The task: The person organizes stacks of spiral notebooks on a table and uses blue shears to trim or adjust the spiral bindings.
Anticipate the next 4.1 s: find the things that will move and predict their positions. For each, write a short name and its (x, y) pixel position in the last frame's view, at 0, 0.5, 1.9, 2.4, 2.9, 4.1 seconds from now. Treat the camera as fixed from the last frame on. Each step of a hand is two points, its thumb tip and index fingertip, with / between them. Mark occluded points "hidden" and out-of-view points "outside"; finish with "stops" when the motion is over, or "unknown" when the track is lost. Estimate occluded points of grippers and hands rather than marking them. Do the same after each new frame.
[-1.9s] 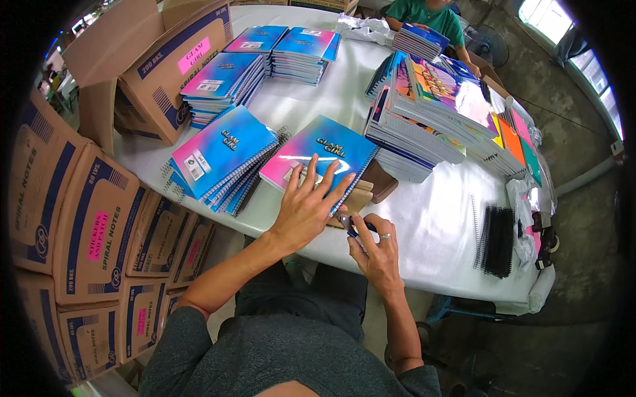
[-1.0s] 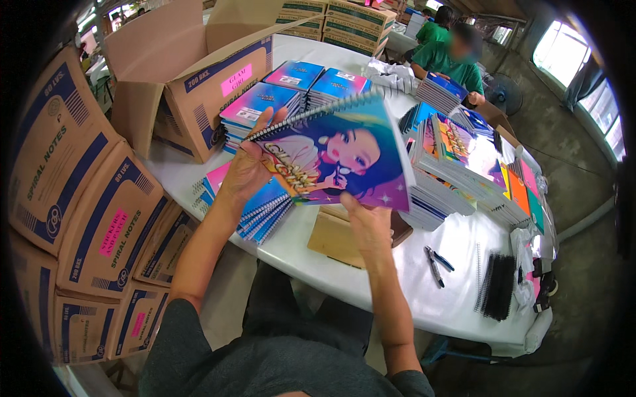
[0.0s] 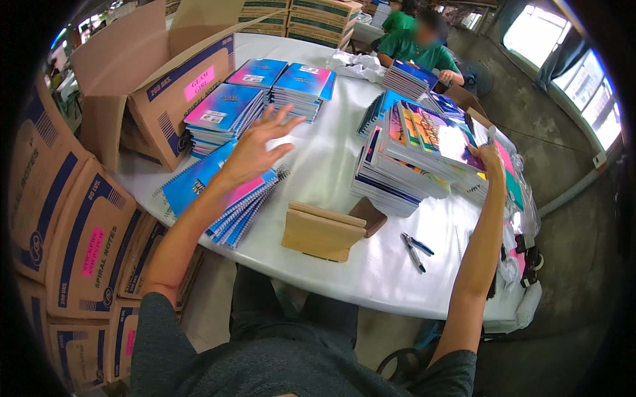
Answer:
blue and pink Glam Girl notebook: (439, 134) (381, 193) (323, 215) (325, 215) (323, 216) (339, 220)
flat brown pad: (370, 213) (370, 213) (370, 213) (370, 213) (391, 234) (399, 215)
black spiral coil: hidden hidden (408, 232) (390, 230) hidden (389, 230)
left hand: (287, 149)/(302, 117) (337, 188)/(330, 188) (376, 235)/(382, 207) (382, 239)/(394, 212) (380, 246)/(394, 217) (354, 230)/(366, 173)
right hand: (467, 145)/(476, 158) (403, 221)/(414, 213) (398, 234)/(399, 224) (401, 231)/(398, 225) (380, 245)/(369, 226) (419, 215)/(384, 205)

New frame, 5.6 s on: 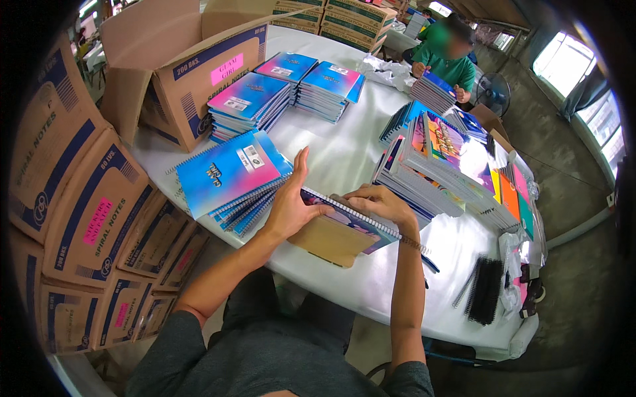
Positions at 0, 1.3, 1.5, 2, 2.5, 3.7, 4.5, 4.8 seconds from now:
blue-handled shears: (428, 266) (428, 266) (424, 256) (379, 277) (371, 271) (433, 264) stops
blue and pink Glam Girl notebook: (348, 218) (350, 192) (363, 193) (343, 209) (337, 206) (230, 173) stops
blue and pink Glam Girl notebook: (457, 146) (457, 146) (457, 146) (457, 146) (457, 146) (459, 150) (382, 215) (351, 221)
flat brown pad: (350, 203) (373, 213) stops
black spiral coil: (363, 218) (362, 168) (369, 204) (375, 234) (364, 226) hidden hidden hidden
left hand: (332, 214)/(306, 149) (329, 145)/(343, 142) (341, 233)/(365, 196) (351, 261)/(372, 233) (336, 232)/(365, 216) (326, 194)/(348, 169) (335, 199)/(334, 198) (320, 207)/(313, 168)
right hand: (364, 200)/(349, 200) (378, 242)/(390, 215) (403, 270)/(417, 251) (366, 288)/(374, 267) (373, 277)/(366, 260) (481, 165)/(487, 174) (396, 244)/(410, 236) (357, 251)/(375, 236)

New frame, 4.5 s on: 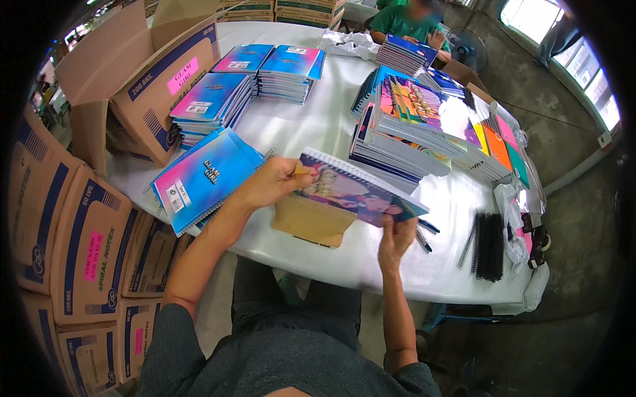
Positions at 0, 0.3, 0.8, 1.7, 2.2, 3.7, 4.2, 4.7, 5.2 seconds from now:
blue and pink Glam Girl notebook: (360, 189) (329, 201) (333, 201) (337, 203) (337, 203) (319, 195) (320, 205) (325, 202) (338, 201)
flat brown pad: (359, 189) (359, 189) (359, 189) (359, 189) (359, 189) (359, 189) (359, 189) (408, 205) (400, 204)
black spiral coil: (466, 243) (466, 243) (466, 243) (473, 241) (470, 242) (401, 217) (408, 248) (402, 233) (398, 221)
left hand: (311, 181)/(311, 181) (297, 193)/(284, 154) (301, 197)/(284, 160) (272, 212)/(259, 167) (265, 214)/(264, 172) (379, 222)/(396, 185) (375, 244)/(390, 212) (372, 227)/(391, 170) (367, 220)/(382, 161)
right hand: (384, 215)/(397, 205) (346, 229)/(362, 211) (343, 235)/(364, 210) (474, 224)/(479, 224) (477, 219)/(479, 217) (397, 226)/(395, 212) (391, 207)/(389, 206) (412, 213)/(393, 199) (409, 211)/(385, 196)

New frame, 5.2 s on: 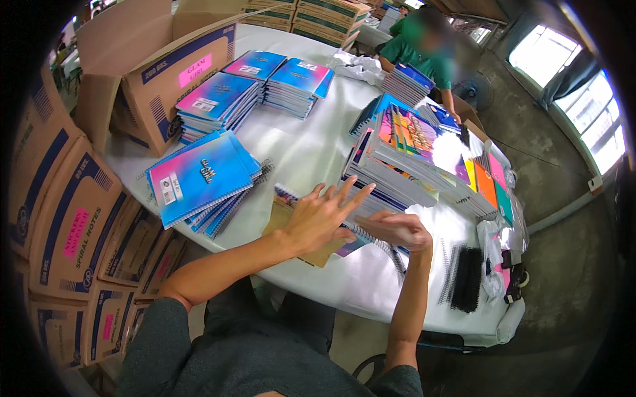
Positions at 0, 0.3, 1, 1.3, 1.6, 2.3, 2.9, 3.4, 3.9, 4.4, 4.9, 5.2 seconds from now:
blue-handled shears: (400, 250) (400, 250) (400, 250) (400, 250) (400, 250) (396, 250) (331, 268) (386, 241) (396, 254) stops
blue and pink Glam Girl notebook: (323, 218) (324, 220) (334, 222) (322, 216) (323, 217) (309, 207) (306, 200) (267, 154) (198, 102) (188, 169) (196, 169) (196, 169)
blue and pink Glam Girl notebook: (429, 139) (429, 139) (429, 139) (429, 139) (429, 139) (429, 139) (429, 139) (429, 139) (429, 139) (429, 139) (433, 146) (452, 145)
flat brown pad: (383, 227) (369, 223) (334, 202) (328, 195) (317, 192) (332, 202) (342, 208) stops
black spiral coil: (380, 243) (367, 238) (342, 215) (328, 212) (318, 207) (335, 227) (337, 224) (283, 144) (197, 84) hidden hidden hidden
left hand: (349, 239)/(371, 185) (343, 236)/(364, 181) (315, 218)/(328, 160) (303, 211)/(291, 142) (298, 203)/(277, 149) (319, 249)/(329, 213) (314, 242)/(334, 217) (236, 165)/(263, 128) (133, 135)/(154, 84) (175, 142)/(183, 127) (213, 143)/(225, 114) (319, 159)/(332, 115)
right hand: (390, 236)/(369, 219) (374, 225)/(357, 216) (344, 207)/(334, 202) (344, 197)/(328, 193) (331, 191)/(316, 186) (394, 262)/(407, 247) (327, 274)/(336, 255) (385, 247)/(388, 239) (272, 182)/(302, 135) (201, 200)/(183, 189) (453, 157)/(464, 165) (479, 159)/(485, 165)

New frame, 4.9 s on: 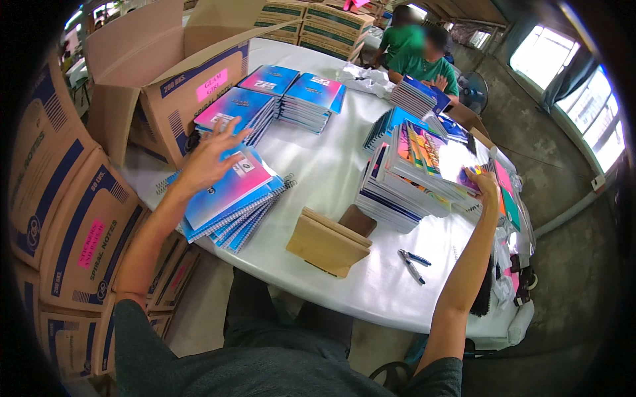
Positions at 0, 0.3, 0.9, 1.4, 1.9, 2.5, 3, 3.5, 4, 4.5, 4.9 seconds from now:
blue and pink Glam Girl notebook: (445, 159) (464, 158) (370, 231) (343, 233) (339, 229) (331, 228) (330, 228) (330, 227) (324, 230) (336, 229) (342, 233)
flat brown pad: (359, 220) (359, 220) (359, 220) (359, 220) (359, 220) (359, 220) (359, 220) (359, 220) (353, 218) (410, 245) (399, 236)
black spiral coil: hidden hidden hidden (461, 277) (444, 251) (438, 281) (399, 249) (396, 254) (396, 277) (405, 258) (393, 251)
left hand: (238, 159)/(250, 130) (344, 176)/(356, 134) (320, 216)/(332, 196) (306, 222)/(281, 165) (378, 262)/(394, 203) (375, 251)/(394, 220) (377, 250)/(393, 224) (383, 261)/(400, 233) (374, 277)/(396, 241) (373, 253)/(399, 205) (363, 250)/(383, 198)
right hand: (464, 168)/(474, 176) (489, 171)/(495, 176) (374, 256)/(382, 249) (426, 245)/(437, 234) (458, 240)/(459, 238) (418, 249)/(428, 249) (394, 254)/(398, 244) (396, 261)/(400, 253) (349, 237)/(349, 221) (432, 254)/(406, 242) (419, 240)/(391, 230)

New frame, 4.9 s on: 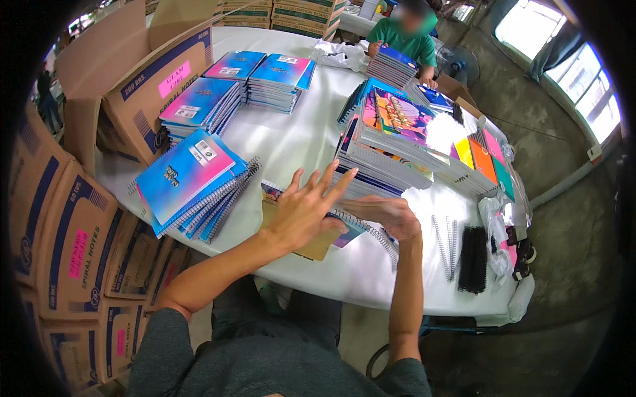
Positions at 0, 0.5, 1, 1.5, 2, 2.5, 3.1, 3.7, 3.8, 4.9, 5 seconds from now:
blue-handled shears: (404, 240) (404, 240) (404, 240) (404, 240) (393, 234) (353, 261) (324, 271) (400, 242) stops
blue and pink Glam Girl notebook: (316, 212) (328, 216) (323, 211) (319, 210) (310, 172) (310, 196) (303, 197) (180, 170) stops
blue and pink Glam Girl notebook: (410, 119) (410, 119) (410, 119) (410, 119) (410, 119) (410, 119) (410, 119) (410, 119) (410, 119) (315, 210) (313, 207)
flat brown pad: (372, 210) (357, 202) (316, 192) (306, 182) (335, 195) stops
black spiral coil: (368, 228) (349, 216) (330, 207) (317, 202) (311, 169) (341, 218) (336, 216) (195, 194) stops
left hand: (338, 228)/(352, 170) (318, 215)/(328, 157) (295, 203)/(286, 136) (289, 195)/(268, 146) (278, 178)/(292, 137) (315, 244)/(335, 217) (315, 234)/(335, 213) (161, 240)/(173, 199) (161, 233)/(169, 189) (284, 199)/(280, 167) (278, 209)/(268, 172)
right hand: (397, 214)/(365, 205) (389, 207)/(350, 200) (333, 191)/(315, 188) (316, 183)/(310, 179) (385, 252)/(394, 230) (347, 269)/(357, 248) (330, 268)/(320, 265) (474, 166)/(468, 168) (453, 133)/(452, 142) (335, 242)/(347, 219) (348, 243)/(354, 218)

